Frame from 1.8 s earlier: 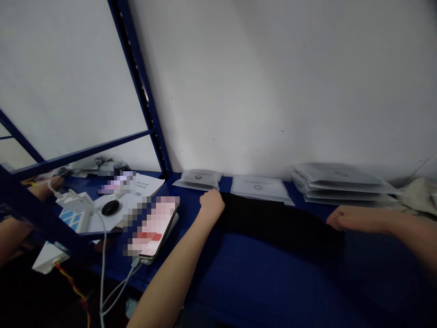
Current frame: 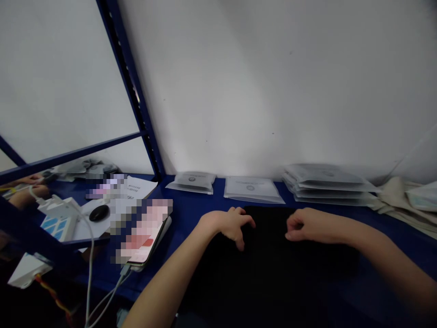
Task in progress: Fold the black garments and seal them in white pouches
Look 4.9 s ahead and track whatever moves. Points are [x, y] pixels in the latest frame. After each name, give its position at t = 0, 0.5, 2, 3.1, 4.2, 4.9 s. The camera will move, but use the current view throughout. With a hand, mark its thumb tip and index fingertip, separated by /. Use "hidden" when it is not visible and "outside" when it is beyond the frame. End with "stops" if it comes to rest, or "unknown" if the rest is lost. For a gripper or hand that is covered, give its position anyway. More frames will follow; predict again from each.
black garment: [266, 264] [270, 260] [260, 256] [271, 259] stops
left hand: [241, 249]/[255, 230] [236, 213]/[238, 212] [233, 223]/[222, 200] [232, 217]/[225, 200] [223, 207]/[223, 198] [213, 205]/[212, 206]
right hand: [290, 236]/[298, 242] [301, 231]/[317, 238] unknown

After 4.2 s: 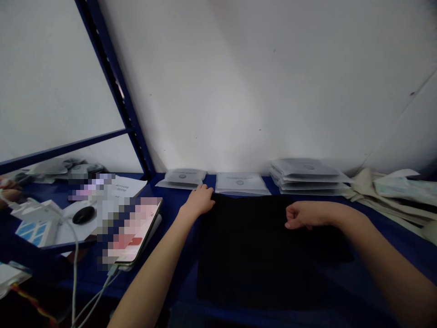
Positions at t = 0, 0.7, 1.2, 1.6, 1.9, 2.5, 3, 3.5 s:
black garment: [261, 250] [261, 249] [261, 248] [258, 248] [260, 248] [265, 248] [267, 242] [257, 209]
left hand: [213, 202]/[213, 194] [203, 201]/[203, 201] [205, 201]/[201, 203] [210, 206]/[205, 210] [207, 233]/[206, 235] [199, 287]/[204, 276] [194, 270]/[200, 268] [206, 188]/[205, 192]
right hand: [287, 225]/[295, 226] [295, 223]/[308, 229] [295, 222]/[309, 228] [299, 231]/[308, 233] [313, 259]/[312, 257] unknown

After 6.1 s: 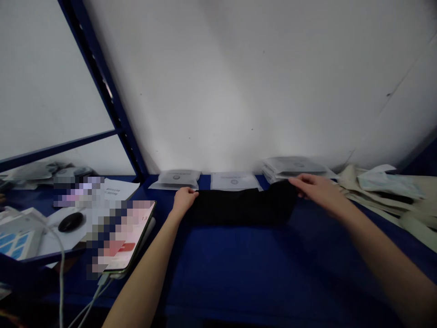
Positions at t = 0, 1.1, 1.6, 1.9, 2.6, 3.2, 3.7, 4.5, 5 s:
black garment: [242, 207] [226, 208] [231, 208] [231, 207] [230, 208] [238, 207] [235, 215] [247, 203] [248, 206]
left hand: [197, 194]/[196, 196] [195, 198]/[189, 206] [197, 219]/[194, 221] [195, 211]/[194, 214] [193, 213]/[190, 211] [229, 196]/[229, 193] [268, 237]/[267, 229] [247, 232]/[261, 213] [239, 206]/[232, 199]
right hand: [287, 179]/[291, 187] [238, 205]/[234, 209] [255, 193]/[254, 190] [254, 196]/[255, 196] [255, 198]/[260, 197] [247, 204]/[251, 205] [249, 192]/[250, 198] [266, 211]/[263, 208] [257, 191]/[260, 181]

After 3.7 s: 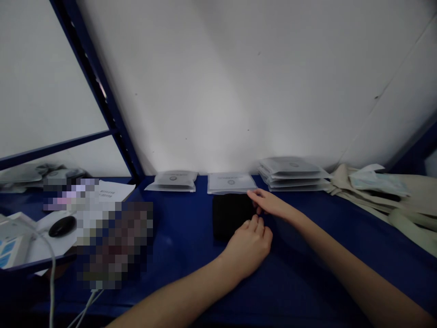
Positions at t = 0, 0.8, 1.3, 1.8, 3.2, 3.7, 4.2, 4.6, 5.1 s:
black garment: [232, 216] [244, 204] [245, 206] [237, 206] [234, 196] [232, 195] [232, 196] [239, 195] [239, 193]
left hand: [265, 237]/[264, 229] [244, 233]/[258, 213] [236, 206]/[230, 200] [221, 200]/[222, 193] [216, 203]/[219, 187] [221, 206]/[222, 186] stops
right hand: [246, 192]/[247, 198] [263, 212]/[260, 208] [254, 191]/[256, 182] [236, 223]/[231, 199] [223, 207]/[226, 187] [223, 207]/[220, 189] [230, 206]/[237, 187] [227, 211]/[224, 196] [229, 205]/[222, 191]

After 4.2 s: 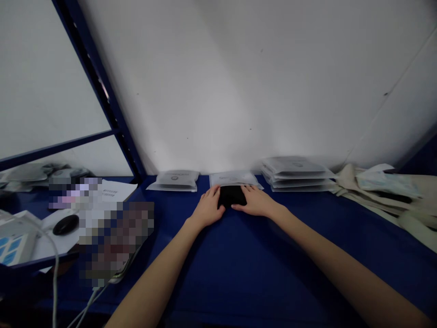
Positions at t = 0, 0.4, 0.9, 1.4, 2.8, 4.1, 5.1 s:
black garment: [234, 196] [241, 195] [241, 193] [237, 190] [235, 194] [245, 191] hidden
left hand: [222, 206]/[223, 187] [222, 206]/[223, 189] [222, 206]/[225, 189] [223, 205]/[225, 189] [214, 193]/[219, 192] [220, 197]/[216, 201] [199, 187]/[195, 191]
right hand: [231, 206]/[239, 187] [229, 211]/[226, 195] [231, 205]/[224, 190] [231, 197]/[226, 184] [238, 205]/[240, 196] [226, 199]/[224, 199] [254, 182]/[255, 183]

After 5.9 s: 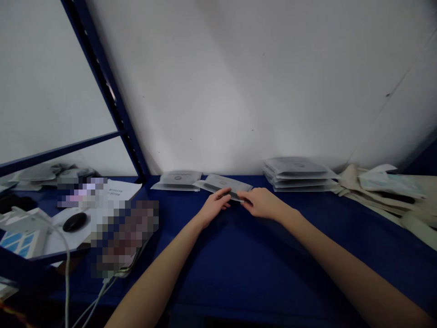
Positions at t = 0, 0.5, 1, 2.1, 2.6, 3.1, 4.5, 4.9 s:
white translucent pouch: [225, 186] [222, 188] [185, 171] [178, 174] stops
white translucent pouch with dark contents: [299, 166] [299, 166] [299, 166] [299, 166] [274, 171] [251, 176] [237, 179] [238, 180]
left hand: [231, 196]/[232, 189] [230, 201]/[232, 191] [197, 181]/[193, 170] [187, 183]/[172, 177] unknown
right hand: [244, 202]/[242, 203] [234, 215]/[237, 215] [233, 212]/[237, 213] [339, 172]/[348, 174] unknown

